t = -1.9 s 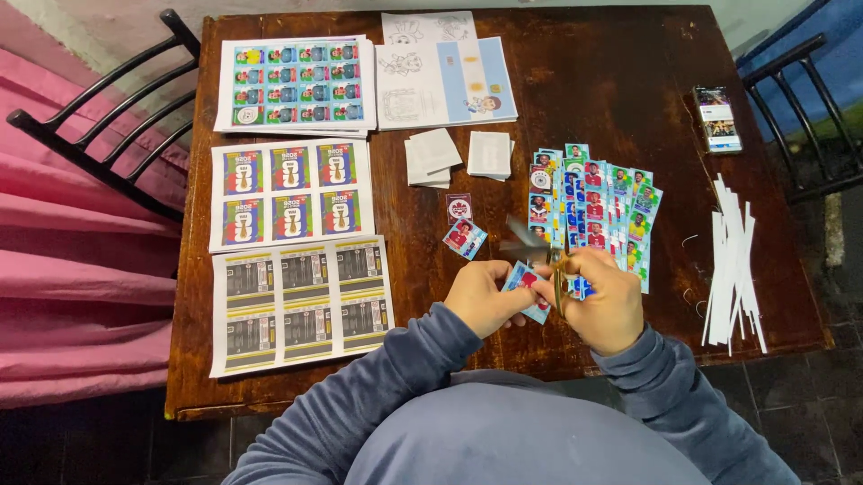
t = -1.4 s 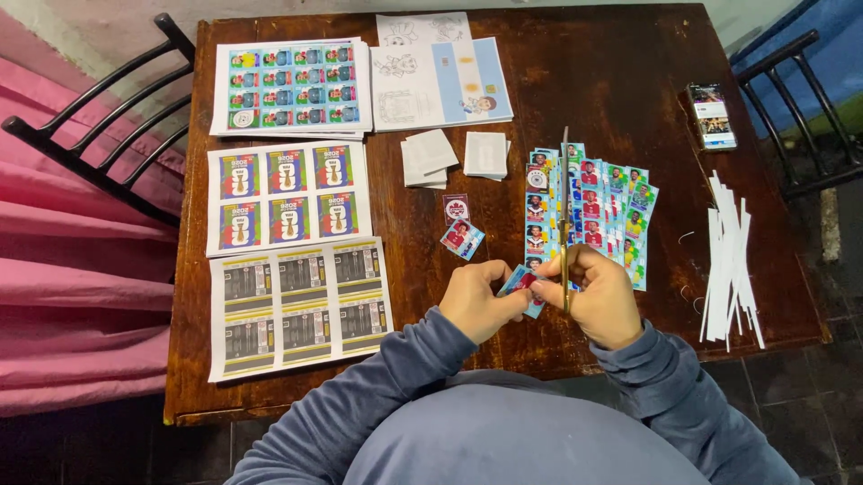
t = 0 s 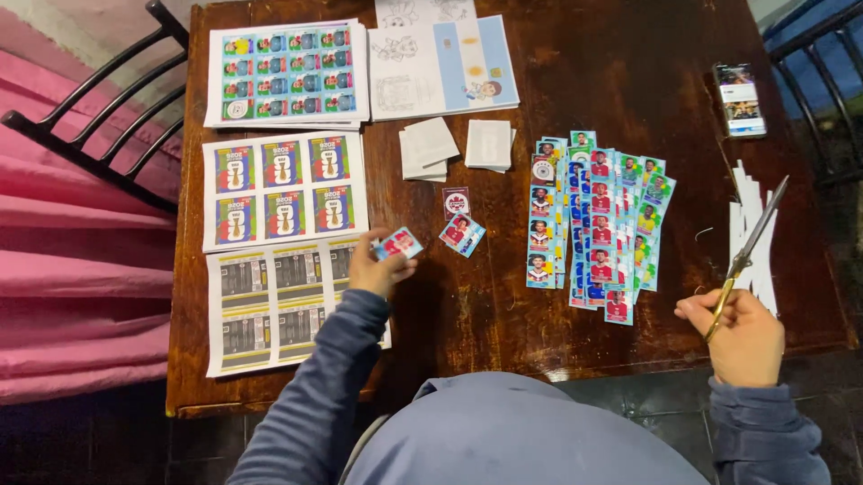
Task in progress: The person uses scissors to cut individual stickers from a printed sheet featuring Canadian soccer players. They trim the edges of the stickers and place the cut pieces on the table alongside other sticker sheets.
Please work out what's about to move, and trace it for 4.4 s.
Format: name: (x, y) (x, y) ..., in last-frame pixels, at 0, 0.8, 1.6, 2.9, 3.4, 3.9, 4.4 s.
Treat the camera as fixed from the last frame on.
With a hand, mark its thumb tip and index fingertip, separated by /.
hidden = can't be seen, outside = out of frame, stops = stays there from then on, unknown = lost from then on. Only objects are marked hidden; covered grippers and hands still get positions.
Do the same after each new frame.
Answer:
gold-handled scissors: (736, 267) (758, 227) (784, 250) (750, 278) (739, 277) stops
red-jersey player sticker: (398, 245) hidden hidden (433, 207) hidden hidden hidden
left hand: (402, 256)/(391, 234) (462, 249)/(434, 233) (418, 221)/(414, 219) (420, 225)/(416, 196) (438, 220)/(435, 191) (453, 217)/(430, 191) (433, 213)/(418, 190)
right hand: (690, 305)/(703, 299) (731, 277)/(734, 270) (750, 300)/(754, 294) (717, 326)/(720, 319) (710, 323)/(713, 317) stops

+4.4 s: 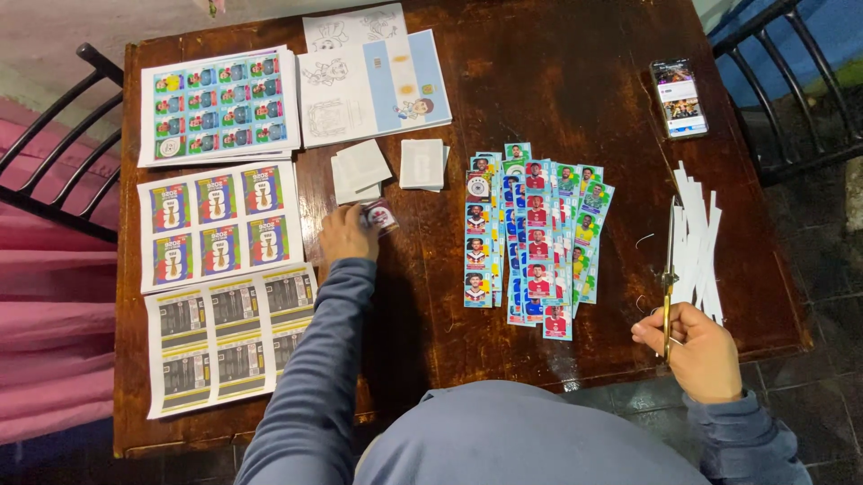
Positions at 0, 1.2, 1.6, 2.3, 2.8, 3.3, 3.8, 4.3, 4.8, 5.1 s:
gold-handled scissors: (669, 279) (627, 264) (617, 240) (612, 271) (609, 276) (603, 281) (599, 267) (594, 258) stops
stack of yellow-and-black cards with white backs: (360, 170) (360, 170) (360, 170) (365, 160) (359, 167) (357, 170) (354, 177) (239, 168) (224, 192) (175, 242)
pile of player sticker strips: (534, 237) (542, 238) (586, 231) stops
left hand: (377, 230)/(360, 208) (500, 299)/(492, 242) (578, 299)/(559, 243) (383, 169)/(330, 152) (377, 181)/(338, 178) (375, 182)/(335, 178) (358, 183)/(336, 181) (233, 186)/(229, 186) (217, 209)/(217, 211) (167, 261)/(166, 265)
right hand: (644, 329)/(649, 323) (595, 298)/(619, 272) (590, 266)/(620, 252) (602, 309)/(620, 293) (595, 311)/(614, 298) (587, 313)/(608, 297) (598, 304)/(623, 280) (603, 297)/(625, 270) (588, 301)/(608, 274) (577, 302)/(595, 273)

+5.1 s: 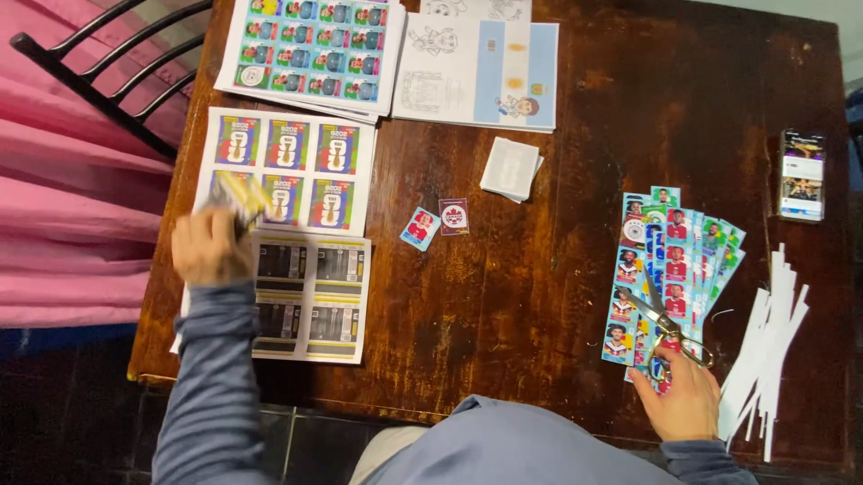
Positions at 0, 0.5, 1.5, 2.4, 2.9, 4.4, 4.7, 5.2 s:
red-jersey player sticker: (421, 228) (421, 228) (421, 228) (421, 228) (441, 225) (487, 306) (494, 293) (481, 262)
stack of yellow-and-black cards with white backs: (240, 199) (257, 272) (247, 295) stops
stack of colorful trophy cards with white backs: (511, 168) (511, 168) (510, 167) (286, 174) (280, 196) stops
left hand: (227, 217)/(226, 221) (277, 294)/(261, 276) (504, 180)/(485, 160) (290, 179)/(282, 171) (449, 238)/(434, 203) (483, 296)/(482, 282) (484, 288)/(479, 285) (472, 256)/(465, 246)
right hand: (633, 373)/(662, 349) (615, 371)/(638, 349) (645, 393)/(677, 373) (619, 386)/(642, 361) (569, 381)/(587, 352) (501, 311)/(495, 298) (510, 302)/(515, 288) (544, 254)/(555, 248)

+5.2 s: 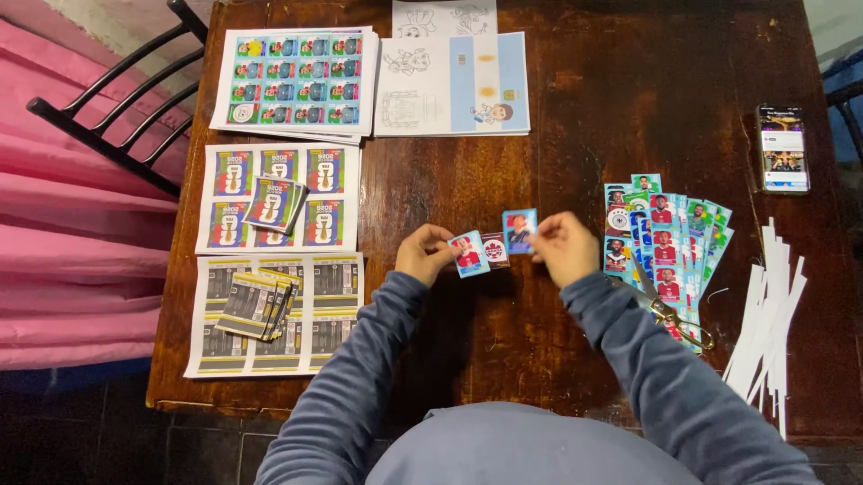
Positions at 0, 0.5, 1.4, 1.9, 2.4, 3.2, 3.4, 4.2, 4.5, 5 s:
gold-handled scissors: (661, 309) (661, 309) (661, 309) (661, 309) (657, 323) (633, 327) (596, 304) (601, 337) (598, 341) (722, 298)
red-jersey player sticker: (468, 253) (472, 268) (426, 258) stops
left hand: (458, 248)/(451, 240) (464, 264)/(455, 252) (421, 254)/(409, 234) (487, 324)/(482, 289) (618, 366)/(609, 303) (633, 331)/(623, 319) (606, 324)/(608, 311) (605, 358)/(606, 345) (602, 360)/(604, 349) (735, 312)/(750, 309)
right hand: (530, 238)/(539, 231) (488, 280)/(483, 277) (507, 298)/(517, 265) (603, 423)/(612, 376) (666, 362)/(686, 342) (652, 362)/(650, 352) (684, 360)/(704, 328) (686, 359)/(699, 332) (751, 334)/(753, 327) (738, 342)/(741, 332)

